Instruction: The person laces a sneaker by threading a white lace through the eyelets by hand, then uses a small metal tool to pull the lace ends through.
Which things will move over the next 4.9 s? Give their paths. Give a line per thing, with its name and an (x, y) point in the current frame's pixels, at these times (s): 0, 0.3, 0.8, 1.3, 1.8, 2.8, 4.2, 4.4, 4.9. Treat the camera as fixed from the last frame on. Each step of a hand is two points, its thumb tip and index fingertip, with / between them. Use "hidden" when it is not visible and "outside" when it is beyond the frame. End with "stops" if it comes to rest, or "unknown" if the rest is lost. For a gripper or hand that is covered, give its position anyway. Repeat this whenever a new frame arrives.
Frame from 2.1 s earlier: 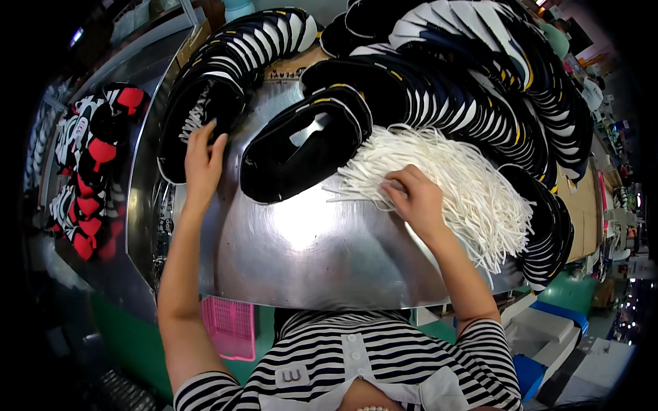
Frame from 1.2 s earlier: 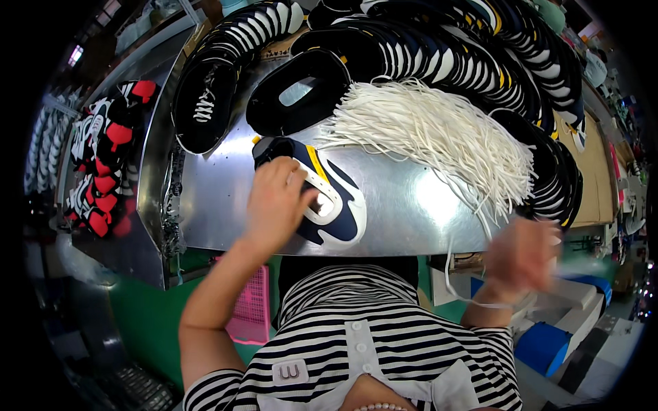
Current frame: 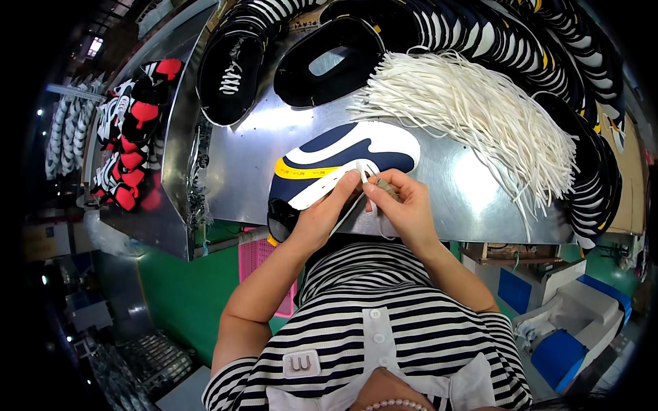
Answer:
white shoelace: (366, 180) (366, 188) (372, 207) (364, 208) (390, 195) (402, 221) (375, 165) (380, 177) (379, 205)
small metal hook tool with wrapped handle: (385, 187) (383, 195) (393, 190) (441, 187) (435, 149) (449, 246) hidden hidden (433, 168)
left hand: (353, 174)/(368, 177) (355, 180)/(361, 176) (362, 188)/(364, 181) (343, 184)/(352, 190) (350, 203)/(345, 182) (348, 206)/(351, 188) (370, 197)/(375, 178) (360, 200)/(374, 187) (361, 190)/(359, 186)
right hand: (367, 188)/(364, 188) (371, 197)/(372, 190) (385, 191)/(389, 181) (418, 190)/(429, 167) (414, 149)/(422, 141) (428, 253)/(424, 247) (382, 191)/(388, 180) (383, 202)/(392, 186) (403, 175)/(422, 149)

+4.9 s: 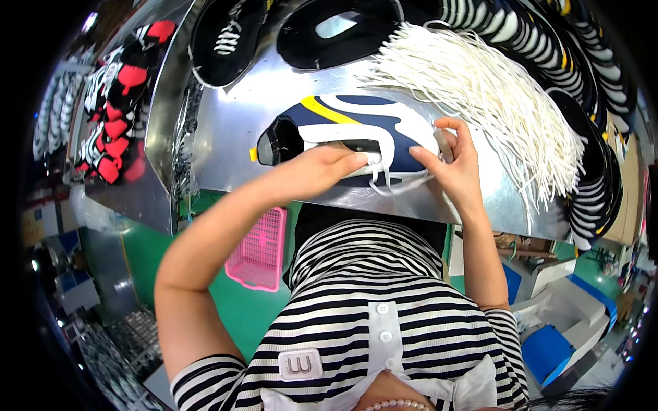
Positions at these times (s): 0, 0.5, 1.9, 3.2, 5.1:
navy, white and yellow sneaker upper: (347, 139) (355, 142) (387, 150) (385, 146) (391, 161)
white shoelace: (382, 180) (388, 181) (272, 136) (397, 175) (399, 172)
small metal hook tool with wrapped handle: (444, 146) (444, 155) (469, 160) (424, 151) hidden
left hand: (367, 162)/(361, 158) (368, 146)/(368, 145) (141, 124)/(143, 120) (397, 140)/(391, 150) (372, 161)/(373, 156)
right hand: (413, 150)/(434, 125) (418, 156)/(427, 140) (448, 160)/(454, 146) (401, 151)/(413, 132) (410, 123)/(413, 114)

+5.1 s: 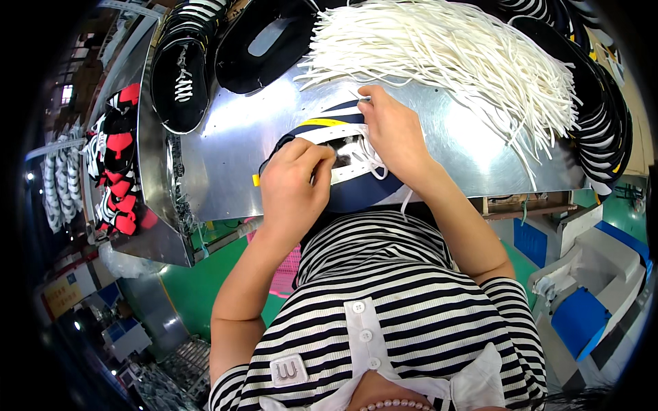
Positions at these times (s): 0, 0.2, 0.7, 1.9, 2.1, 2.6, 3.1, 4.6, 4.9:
navy, white and yellow sneaker upper: (337, 156) (339, 151) (349, 146) stops
white shoelace: (370, 159) (363, 157) (336, 131) (371, 152) (371, 152) (371, 152) (371, 152) (371, 152) (378, 150)
red-handled thread snips: hidden hidden hidden hidden hidden (500, 219) (500, 219) (464, 175) (418, 205)
wooden drawer: (524, 206) (524, 206) (524, 206) (524, 206) (521, 207) (525, 222) stops
left hand: (327, 160)/(327, 155) (344, 138)/(334, 131) (259, 173)/(265, 162) outside outside outside (365, 410)/outside outside outside
right hand: (362, 108)/(365, 97) (360, 103)/(364, 90) (368, 99)/(373, 89) (491, 179)/(496, 173) (514, 203)/(517, 203) (509, 213)/(508, 208) (501, 219)/(499, 216) (465, 198)/(467, 181) (402, 193)/(398, 173)

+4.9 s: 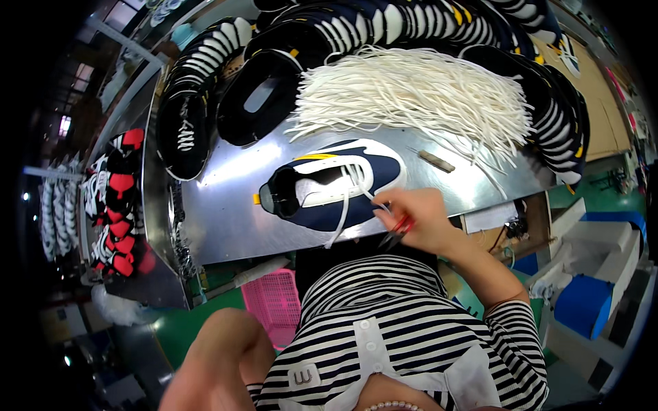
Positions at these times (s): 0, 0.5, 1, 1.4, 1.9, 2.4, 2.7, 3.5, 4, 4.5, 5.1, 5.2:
red-handled thread snips: (398, 229) (384, 179) (406, 172) (405, 153) (397, 171) (383, 168) (378, 169) (378, 173) (377, 173) (451, 208) (485, 237) (487, 232)
left hand: outside (305, 194)/(321, 175) (351, 199)/(349, 191) (343, 157)/(349, 145) (348, 164)/(358, 161) (352, 167)/(361, 168) (352, 170)/(360, 169) (352, 177)/(359, 177) (356, 183)/(361, 185) (332, 164)/(338, 156) (363, 135)/(364, 117) (344, 154)/(340, 137)
right hand: (382, 220)/(375, 201) (365, 184)/(364, 179) (388, 180)/(385, 171) (404, 157)/(384, 155) (389, 184)/(382, 157) (380, 182)/(372, 160) (378, 180)/(367, 164) (375, 186)/(365, 170) (378, 184)/(367, 175) (445, 223)/(440, 202) (492, 231)/(497, 220) (499, 226)/(503, 216)

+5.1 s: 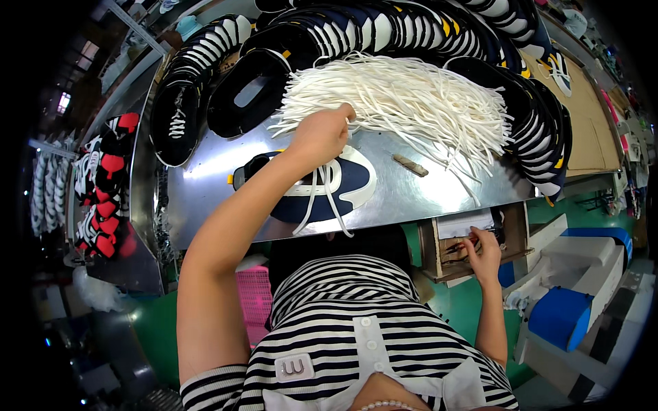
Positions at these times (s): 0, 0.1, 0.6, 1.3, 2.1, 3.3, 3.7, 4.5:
navy, white and yellow sneaker upper: (308, 185) (308, 185) (308, 185) (311, 177) (305, 187) (310, 185) (316, 193) (305, 202)
white shoelace: (323, 189) (323, 189) (323, 189) (328, 183) (330, 185) (333, 186) (336, 203) (327, 204)
small metal hook tool with wrapped handle: (409, 165) (409, 165) (402, 163) (337, 199) (348, 164) (342, 203) (336, 193) (323, 169)
left hand: (344, 136)/(347, 120) (322, 150)/(320, 135) (215, 246)/(219, 235) (320, 197)/(317, 187) (323, 210)/(317, 194) (323, 212)/(319, 197) (322, 224)/(318, 208) (315, 217)/(292, 181)
right hand: (467, 242)/(473, 232) (474, 237)/(479, 228) (416, 168)/(412, 153) (327, 205)/(331, 204) (330, 174)/(333, 173) (343, 214)/(345, 207) (344, 219)/(348, 205) (313, 186)/(314, 180)

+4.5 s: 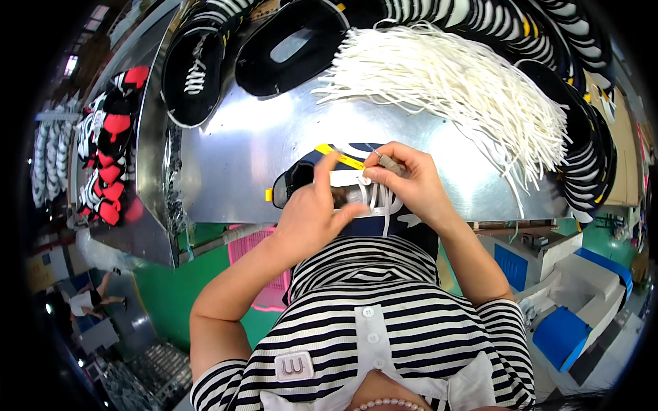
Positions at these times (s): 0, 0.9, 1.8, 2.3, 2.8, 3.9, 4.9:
navy, white and yellow sneaker upper: (350, 187) (338, 193) (337, 188) (350, 176) (360, 159) (341, 154) (344, 153)
white shoelace: (380, 197) (375, 201) (364, 201) (375, 181) (386, 188) (374, 166) (368, 157)
small metal hook tool with wrapped handle: (391, 164) (381, 160) (411, 158) (425, 158) (395, 252) (408, 197) (397, 192)
left hand: (362, 208)/(336, 162) (359, 189)/(339, 163) (346, 195)/(342, 163) (335, 203)/(320, 168) (362, 189)/(360, 172) (348, 177)/(347, 162) (364, 177)/(349, 168)
right hand: (365, 173)/(365, 166) (359, 168)/(360, 160) (374, 186)/(377, 171) (407, 156)/(411, 153) (377, 258)/(379, 254) (383, 202)/(382, 194) (384, 187)/(387, 183)

